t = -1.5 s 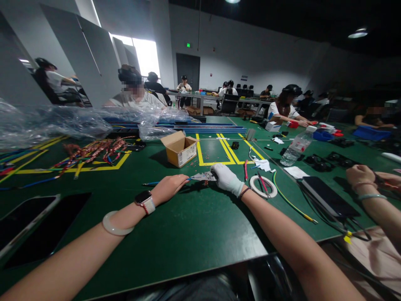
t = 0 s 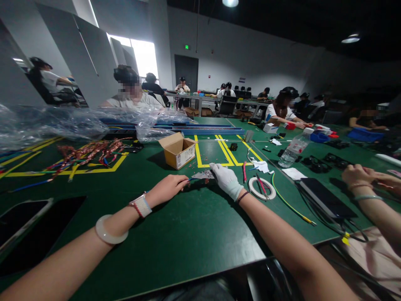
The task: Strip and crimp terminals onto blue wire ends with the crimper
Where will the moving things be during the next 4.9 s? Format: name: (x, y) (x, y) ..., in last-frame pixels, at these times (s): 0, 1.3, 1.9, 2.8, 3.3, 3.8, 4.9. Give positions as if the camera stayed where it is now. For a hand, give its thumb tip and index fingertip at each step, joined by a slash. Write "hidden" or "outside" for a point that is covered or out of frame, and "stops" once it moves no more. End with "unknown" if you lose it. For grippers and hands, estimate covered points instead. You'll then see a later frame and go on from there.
blue wire with ring terminal: (175, 186) (179, 187) (179, 189) (180, 193) stops
right hand: (214, 174)/(210, 167) (220, 173)/(214, 164) (220, 176)/(218, 156) (220, 175)/(216, 163) (220, 175)/(217, 170) (220, 175)/(215, 164) (217, 173)/(215, 169)

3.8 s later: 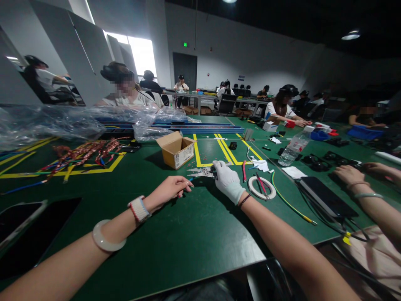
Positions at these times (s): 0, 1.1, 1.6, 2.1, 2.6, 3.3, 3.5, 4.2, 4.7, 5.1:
blue wire with ring terminal: (176, 194) (177, 195) (173, 205) (181, 210) (175, 193) (177, 189) (177, 185) (174, 208) (176, 185) (175, 178)
metal wire stripper/crimper pliers: (210, 172) (208, 170) (205, 169) (207, 171) (213, 171) (215, 173) (214, 170) (209, 170) (215, 160) (192, 130)
left hand: (193, 183)/(193, 187) (194, 182)/(193, 186) (197, 183)/(192, 185) (201, 184)/(195, 187) (197, 182)/(195, 187) (193, 180)/(194, 187) (191, 178)/(192, 182) (199, 183)/(192, 184) (191, 179)/(188, 182) (186, 175)/(185, 181)
right hand: (219, 175)/(214, 164) (216, 173)/(214, 168) (213, 175)/(211, 161) (215, 171)/(213, 167) (218, 172)/(214, 166) (220, 172)/(215, 165) (221, 171)/(218, 164) (216, 173)/(215, 166) (222, 162)/(220, 158) (194, 123)/(187, 119)

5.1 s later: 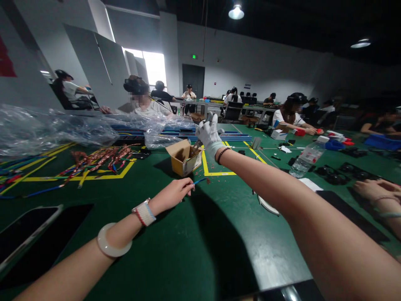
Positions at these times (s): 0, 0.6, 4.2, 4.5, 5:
blue wire with ring terminal: (185, 188) (177, 196) (173, 204) stops
metal wire stripper/crimper pliers: (202, 139) (228, 175) (241, 198) (238, 197) (239, 188)
right hand: (205, 132)/(198, 129) (225, 181)/(229, 177) (255, 209)/(254, 201) (248, 204)/(249, 202) (242, 195)/(245, 196)

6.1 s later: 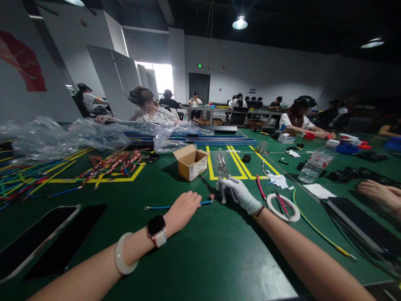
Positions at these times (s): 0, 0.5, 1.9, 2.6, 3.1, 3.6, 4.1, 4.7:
blue wire with ring terminal: (179, 206) (180, 199) (183, 203) (183, 195) stops
metal wire stripper/crimper pliers: (222, 172) (231, 175) (223, 186) (220, 190) (217, 195) (225, 184) (226, 184) (219, 195)
left hand: (201, 204)/(197, 206) (199, 195)/(201, 193) (203, 192)/(197, 194) (201, 185)/(202, 193) (199, 186)/(200, 192) (201, 185)/(202, 191) (202, 189)/(200, 193) (200, 188)/(199, 194)
right hand: (224, 181)/(222, 183) (231, 185)/(237, 189) (227, 194)/(228, 197) (222, 200)/(226, 210) (223, 202)/(236, 215) (229, 196)/(230, 201) (228, 193)/(234, 198) (222, 201)/(231, 217)

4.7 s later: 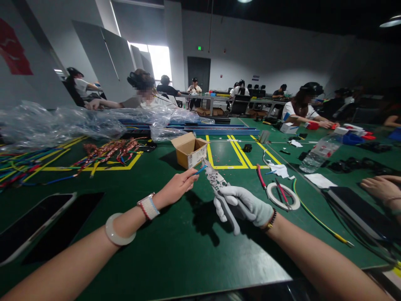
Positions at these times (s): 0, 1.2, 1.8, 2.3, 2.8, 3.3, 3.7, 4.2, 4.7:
blue wire with ring terminal: (181, 184) (178, 174) (181, 180) (181, 180) (181, 181) (181, 181) (180, 181) (177, 181) (181, 180)
metal wire stripper/crimper pliers: (219, 184) (235, 169) (227, 175) (226, 175) (224, 178) (224, 176) stops
left hand: (199, 177)/(197, 183) (186, 175)/(188, 171) (190, 181)/(193, 177) (190, 181)/(194, 178) (192, 182)/(194, 179) (192, 182)/(193, 180) (191, 182)/(192, 180) (190, 180)/(191, 179) (190, 180)/(190, 178)
right hand: (221, 191)/(231, 206) (232, 178)/(240, 187) (233, 182)/(228, 174) (232, 184)/(228, 173) (232, 185)/(228, 174) (232, 184)/(226, 170) (232, 186)/(227, 175) (230, 184)/(228, 181) (231, 183)/(226, 171)

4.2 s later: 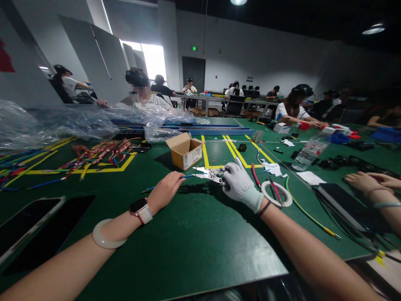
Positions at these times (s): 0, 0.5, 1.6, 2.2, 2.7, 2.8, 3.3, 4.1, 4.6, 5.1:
right hand: (225, 183)/(224, 180) (226, 183)/(221, 171) (225, 186)/(221, 177) (224, 184)/(223, 183) (226, 184)/(221, 173) (226, 185)/(221, 173) (225, 186)/(222, 177) (225, 187)/(222, 177) (225, 184)/(226, 182) (226, 184)/(228, 183)

